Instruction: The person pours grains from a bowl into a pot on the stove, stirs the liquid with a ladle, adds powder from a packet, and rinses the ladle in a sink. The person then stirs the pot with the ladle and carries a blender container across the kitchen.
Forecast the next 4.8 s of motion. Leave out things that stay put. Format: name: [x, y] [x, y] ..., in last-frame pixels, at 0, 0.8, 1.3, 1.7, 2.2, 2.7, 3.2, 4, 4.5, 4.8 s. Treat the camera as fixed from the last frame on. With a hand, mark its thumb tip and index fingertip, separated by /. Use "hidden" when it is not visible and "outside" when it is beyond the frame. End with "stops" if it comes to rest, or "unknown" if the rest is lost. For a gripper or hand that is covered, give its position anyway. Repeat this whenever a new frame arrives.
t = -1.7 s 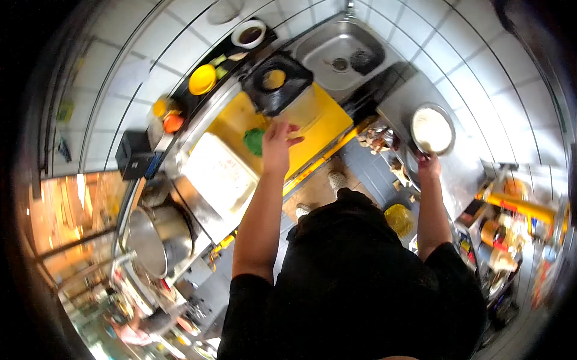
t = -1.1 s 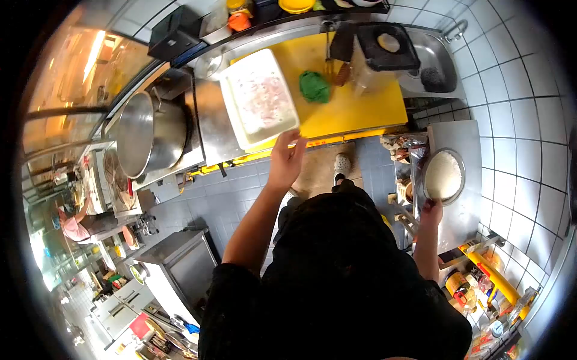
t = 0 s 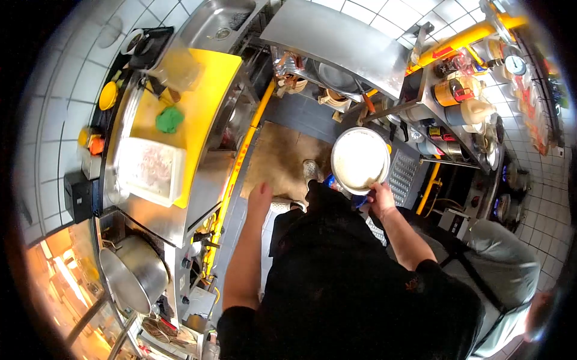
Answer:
stainless steel bowl: [361, 160] [393, 183] [388, 149] [284, 141] [105, 266] [117, 286] [96, 312] [88, 288] [89, 238] [111, 217]
long metal ladle with wooden handle: [362, 93] [370, 98] [311, 122] [205, 251] [188, 352] [194, 346] [166, 332] [155, 318] [134, 313] [129, 294]
left hand: [269, 186]/[268, 186] [373, 92]/[374, 97] [301, 170]/[300, 164] [251, 298]/[244, 291] [223, 353]/[220, 355] [234, 350]/[231, 351] [205, 349]/[197, 352] [184, 336]/[177, 339] [150, 327]/[146, 323] [142, 309]/[141, 306]
right hand: [372, 183]/[371, 180] [399, 199]/[399, 194] [401, 166]/[402, 164] [318, 143]/[317, 137] [103, 255]/[102, 251] [103, 278]/[96, 281] [88, 293]/[92, 315] [84, 272]/[76, 283] [95, 232]/[88, 218] [123, 219]/[117, 202]

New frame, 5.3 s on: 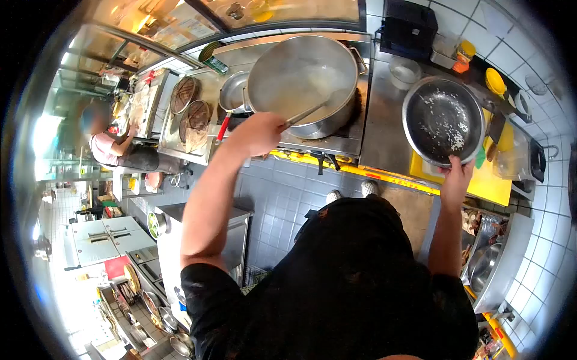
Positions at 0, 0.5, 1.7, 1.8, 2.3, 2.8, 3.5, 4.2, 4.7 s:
stainless steel bowl: [443, 121] [438, 108] [429, 92] [428, 93] [418, 93] [397, 101] [396, 122] [405, 131] [429, 143]
long metal ladle with wooden handle: [309, 112] [269, 97] [280, 103] [290, 102] [296, 105] [279, 103] [269, 96] [260, 105] [260, 105]
left hand: [276, 131]/[281, 128] [243, 117]/[246, 117] [278, 119]/[277, 118] [285, 120]/[285, 115] [292, 132]/[287, 121] [275, 134]/[273, 120] [261, 135]/[261, 117] [247, 151]/[253, 151] [251, 147]/[255, 145]
right hand: [455, 156]/[463, 144] [450, 143]/[463, 130] [452, 116]/[459, 102] [452, 116]/[458, 102] [439, 115]/[449, 101] [411, 130]/[426, 119] [401, 158]/[417, 148] [407, 165]/[421, 159] [425, 182]/[441, 175]

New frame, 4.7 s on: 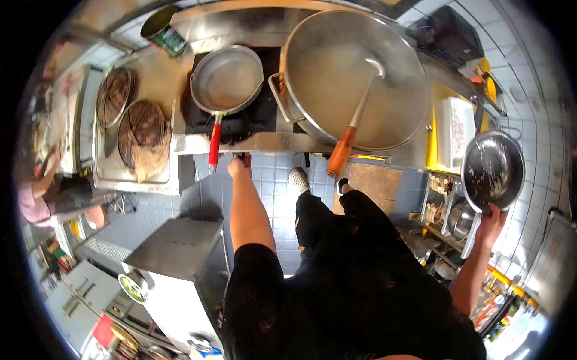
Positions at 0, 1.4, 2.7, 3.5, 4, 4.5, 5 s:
stainless steel bowl: [492, 172] [460, 57] [482, 62] [484, 64] [494, 63] [491, 66] [505, 69]
left hand: [234, 153]/[238, 150] [475, 27]/[477, 29] [485, 62]/[491, 53] [478, 59]/[486, 49] [469, 79]/[484, 72] [465, 106]/[478, 86] [475, 108]/[480, 66]
right hand: [495, 205]/[499, 197] [485, 81]/[495, 45] [508, 99]/[515, 58] [505, 99]/[519, 64] [512, 102]/[526, 69] [513, 105]/[526, 73] [520, 102]/[541, 81]

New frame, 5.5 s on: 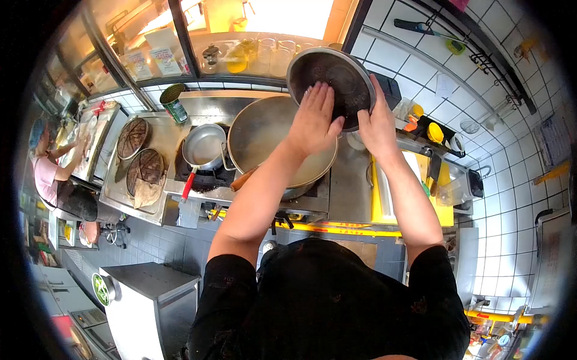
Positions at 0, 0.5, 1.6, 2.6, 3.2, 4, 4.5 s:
stainless steel bowl: [331, 89] [329, 89] [340, 93] [342, 88] [351, 82] [359, 94] [351, 103]
left hand: [340, 119]/[330, 88] [341, 114]/[325, 85] [289, 144]/[292, 137] [310, 131]/[314, 113] [320, 136]/[320, 111] [345, 146]/[354, 108] [330, 151]/[338, 130]
right hand: [369, 108]/[376, 75] [367, 112]/[374, 79] [369, 109]/[378, 79] [374, 102]/[381, 72] [384, 97]/[393, 74] [396, 119]/[403, 92] [391, 123]/[400, 95]

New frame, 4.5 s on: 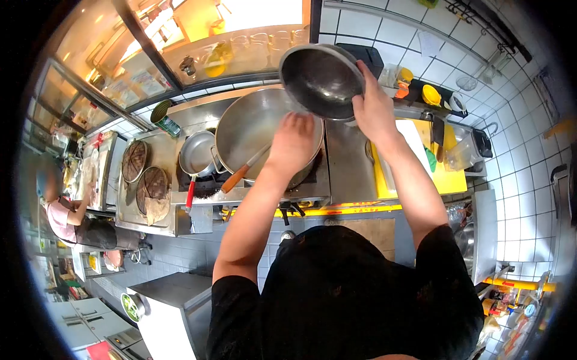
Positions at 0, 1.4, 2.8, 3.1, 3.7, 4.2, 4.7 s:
stainless steel bowl: [322, 81] [353, 147] [350, 150] [378, 146] [438, 131] [430, 133] [430, 133]
long metal ladle with wooden handle: [256, 158] [273, 135] [318, 145] [316, 125] [278, 137] [314, 141] [275, 125]
left hand: [304, 136]/[308, 113] [237, 165]/[250, 148] [270, 174]/[271, 160] [277, 156]/[278, 145] [242, 167]/[241, 163] [274, 164]/[271, 159] [259, 160]/[255, 158]
right hand: [362, 93]/[364, 60] [354, 185]/[362, 179] [358, 174]/[358, 173] [398, 177]/[395, 173] [437, 146]/[437, 142] [450, 102]/[454, 85] unknown

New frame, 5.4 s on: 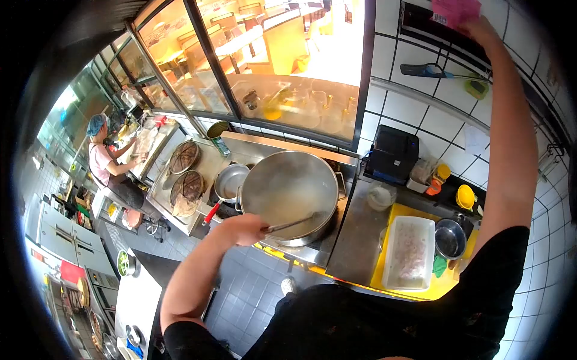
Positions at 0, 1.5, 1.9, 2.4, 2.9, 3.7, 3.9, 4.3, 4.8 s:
long metal ladle with wooden handle: [290, 223] [299, 237] [266, 236] [245, 211] [269, 205] [252, 231] [233, 219] [268, 206] [276, 235]
pink packet: [455, 12] [476, 96] [493, 145] [495, 199] [488, 221] [489, 212] [483, 215] [475, 222] [452, 226]
left hand: [262, 235]/[266, 231] [285, 255]/[286, 255] [244, 247]/[250, 243] [224, 231]/[226, 228] [256, 226]/[258, 222] [225, 236]/[228, 237] [218, 226]/[221, 226] [259, 220]/[258, 218] [247, 244]/[255, 240]
right hand: [457, 17]/[459, 18] [495, 123]/[485, 109] [493, 180]/[488, 165] [478, 232]/[480, 214] [465, 258]/[471, 238] [469, 248]/[470, 231] [465, 247]/[465, 231] [460, 249]/[460, 238] [449, 244]/[447, 231]

